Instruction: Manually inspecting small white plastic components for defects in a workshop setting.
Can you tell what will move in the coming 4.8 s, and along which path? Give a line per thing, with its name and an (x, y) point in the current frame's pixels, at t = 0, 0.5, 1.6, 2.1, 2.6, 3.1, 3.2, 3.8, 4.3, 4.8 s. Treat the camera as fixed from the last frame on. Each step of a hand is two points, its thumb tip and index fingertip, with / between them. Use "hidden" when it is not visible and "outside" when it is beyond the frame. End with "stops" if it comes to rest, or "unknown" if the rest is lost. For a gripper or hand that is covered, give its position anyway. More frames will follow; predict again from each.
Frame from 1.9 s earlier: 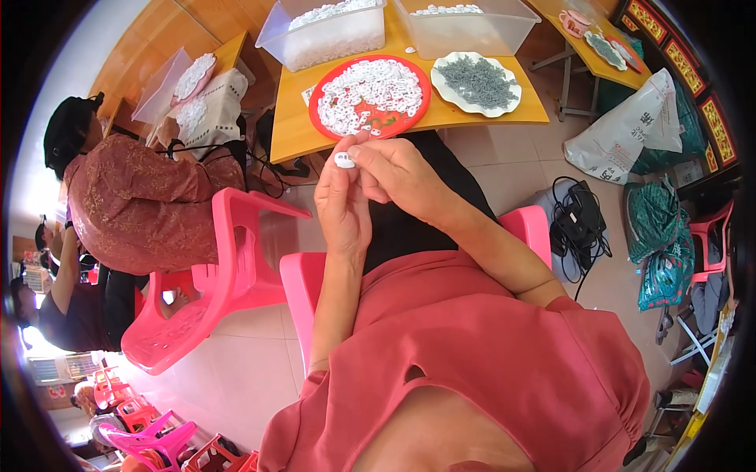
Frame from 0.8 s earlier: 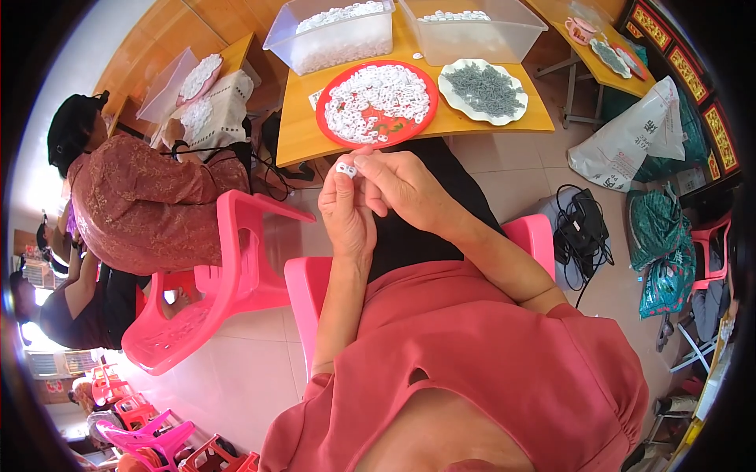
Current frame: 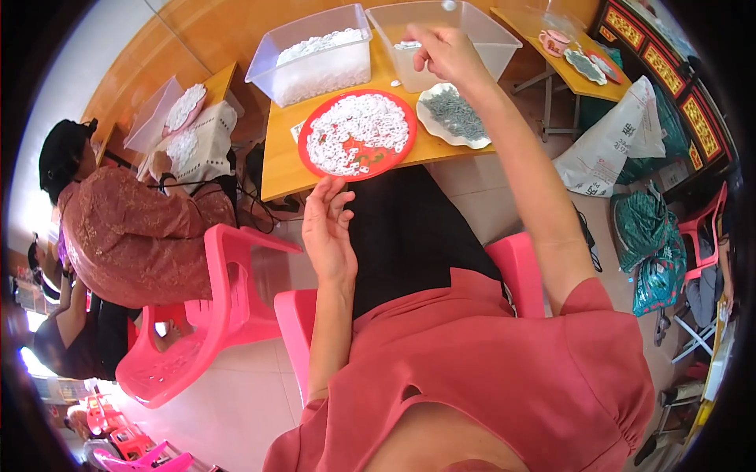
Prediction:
left hand: (312, 208)/(329, 189) (317, 206)/(333, 195) (322, 206)/(339, 199) (329, 207)/(345, 200) (335, 182)/(344, 176) (365, 157)/(365, 152) (365, 169)/(365, 165) (394, 240)/(390, 233) (395, 241)/(395, 238) (400, 236)/(398, 233)
right hand: (415, 45)/(406, 58) (388, 143)/(384, 142) (396, 148)/(396, 140) (393, 164)/(393, 150) (379, 148)/(384, 152) (387, 136)/(388, 143) (396, 147)/(397, 154) (401, 234)/(402, 231) (404, 239)/(406, 236) (404, 232)/(405, 228)

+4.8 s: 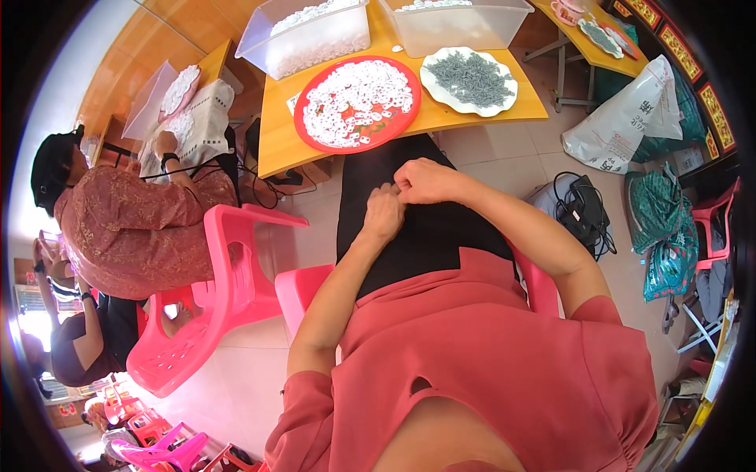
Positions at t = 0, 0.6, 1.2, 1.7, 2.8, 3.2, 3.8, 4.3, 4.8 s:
small white plastic component: hidden hidden hidden hidden (376, 158) (377, 167) (381, 168) stops
left hand: (405, 212)/(403, 208) (391, 131)/(381, 126) (398, 125)/(393, 118) (398, 118)/(393, 112) (375, 171)/(374, 162) (371, 177)/(370, 166) (377, 179)/(375, 165) (385, 182)/(384, 171) (380, 177)/(378, 163)
right hand: (408, 209)/(410, 204) (402, 236)/(411, 241) (412, 245)/(413, 245) (408, 246)/(412, 247) (391, 169)/(380, 167) (394, 172)/(386, 168) (396, 176)/(392, 172) (398, 178)/(396, 177) (399, 169)/(395, 171)

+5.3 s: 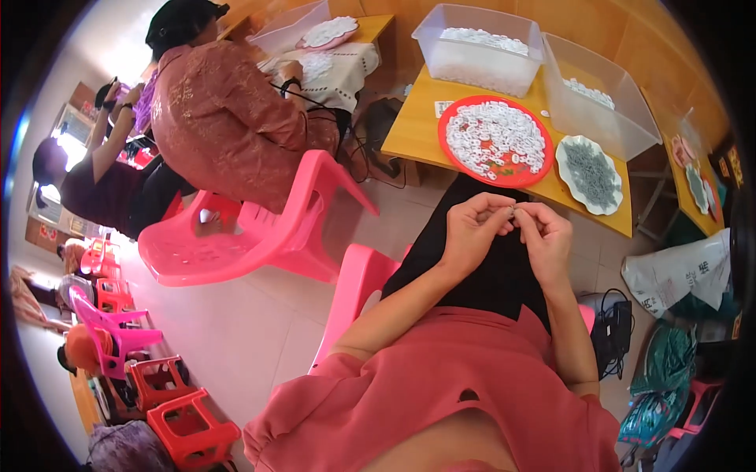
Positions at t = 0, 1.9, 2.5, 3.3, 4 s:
small white plastic component: (513, 214) (478, 183) (484, 181) (489, 178) (491, 191)
left hand: (511, 218)/(515, 211) (470, 193)/(475, 181) (473, 190)/(474, 181) (478, 193)/(473, 183) (485, 206)/(499, 188)
right hand: (521, 220)/(518, 217) (488, 184)/(479, 181) (505, 183)/(496, 173) (502, 191)/(497, 177) (503, 205)/(532, 210)

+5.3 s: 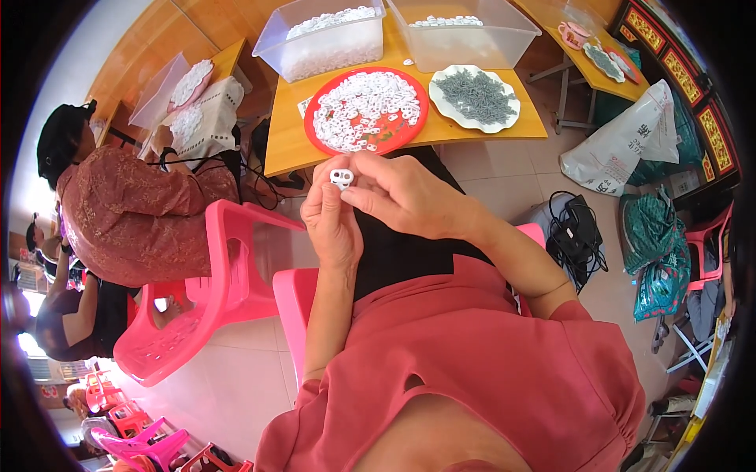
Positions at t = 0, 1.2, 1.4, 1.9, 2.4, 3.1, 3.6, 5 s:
left hand: (332, 193)/(345, 170) (333, 191)/(353, 169) (335, 189)/(350, 165) (347, 189)/(354, 170) (348, 206)/(352, 175) (343, 196)/(348, 170) (308, 193)/(334, 163) (370, 203)/(374, 196)
right hand: (351, 202)/(354, 195) (354, 200)/(357, 188) (356, 190)/(356, 183) (361, 179)/(353, 205) (363, 189)/(343, 207) (365, 186)/(341, 187) (362, 194)/(371, 216) (410, 135)/(406, 120)

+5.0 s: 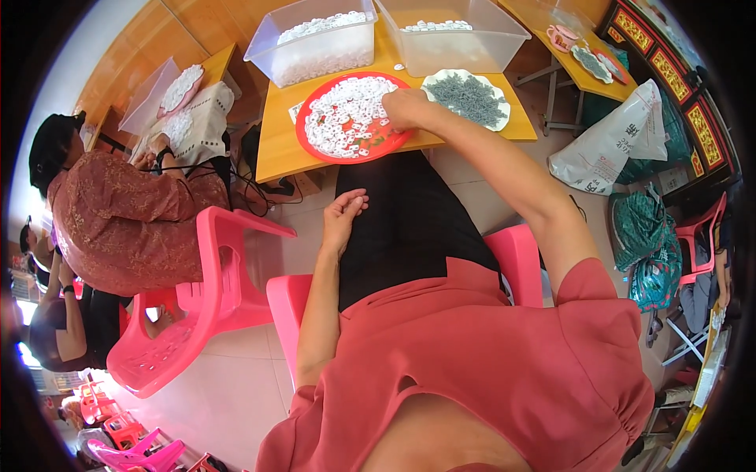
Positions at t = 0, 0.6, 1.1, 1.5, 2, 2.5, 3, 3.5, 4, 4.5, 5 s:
left hand: (363, 207)/(367, 200) (376, 136)/(374, 128) (377, 135)/(376, 133) (376, 140)/(384, 137) (382, 141)/(381, 140) (378, 135)/(390, 138) (375, 141)/(381, 143) (372, 152)/(371, 146) (370, 150)/(362, 156) (345, 149)/(357, 164) (361, 143)/(369, 151)
right hand: (403, 139)/(399, 124) (391, 120)/(393, 125) (388, 131)/(387, 137) (392, 145)/(397, 141) (394, 135)/(388, 142) (398, 137)/(397, 137) (393, 138)/(388, 138) (381, 142)/(377, 154) (380, 144)/(378, 153) (381, 145)/(381, 145) (379, 148)/(374, 144)

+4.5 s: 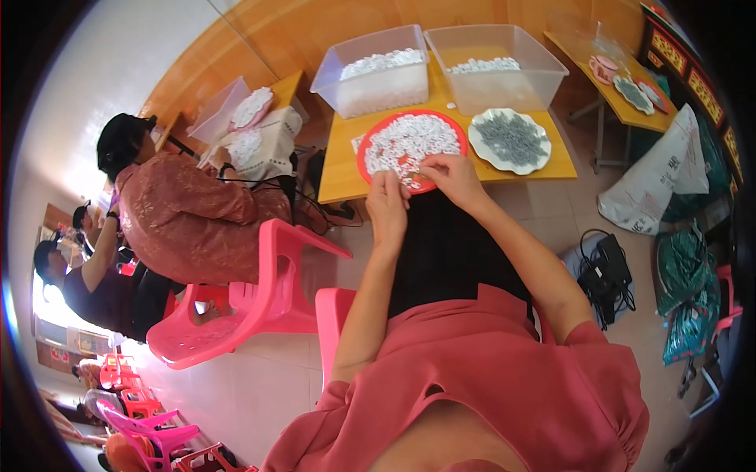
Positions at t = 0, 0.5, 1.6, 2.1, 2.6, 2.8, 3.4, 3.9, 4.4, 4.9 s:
small white plastic component: hidden hidden hidden hidden hidden hidden (436, 148) (413, 175) (419, 174) (423, 174)
left hand: (394, 182)/(403, 195) (409, 177)/(415, 184) (449, 162)/(445, 158) (451, 163)/(447, 158) (449, 167)/(446, 165) (446, 163)/(443, 163) (436, 161)/(434, 158) (409, 185)/(410, 179) (415, 186)/(416, 183) (416, 185)/(417, 182)
right hand: (426, 180)/(427, 180) (422, 183)/(418, 179) (477, 150)/(474, 151) (469, 157)/(466, 158) (469, 161)/(466, 162) (468, 162)/(465, 162) (458, 167)/(452, 161) (429, 189)/(422, 185) (434, 179)/(428, 169) (435, 181)/(427, 172)

